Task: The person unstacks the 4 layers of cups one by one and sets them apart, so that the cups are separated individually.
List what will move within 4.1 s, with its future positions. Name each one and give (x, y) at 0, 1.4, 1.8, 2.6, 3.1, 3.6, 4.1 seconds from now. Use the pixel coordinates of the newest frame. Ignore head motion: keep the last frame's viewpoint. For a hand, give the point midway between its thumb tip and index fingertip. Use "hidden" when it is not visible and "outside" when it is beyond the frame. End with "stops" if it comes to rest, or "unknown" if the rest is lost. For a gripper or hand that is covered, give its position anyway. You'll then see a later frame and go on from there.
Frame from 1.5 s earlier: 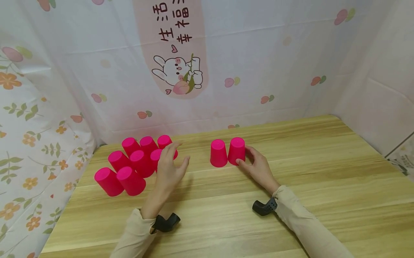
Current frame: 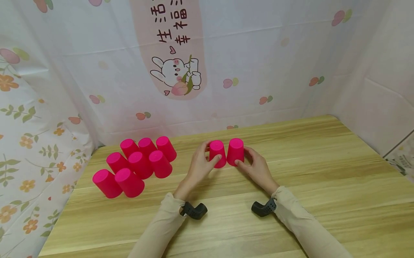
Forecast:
pink plastic cup: (217, 153) (191, 168) (166, 176) (151, 179) stops
left hand: (219, 149) (190, 163) (163, 173) (149, 177) (145, 176) (153, 183) unknown

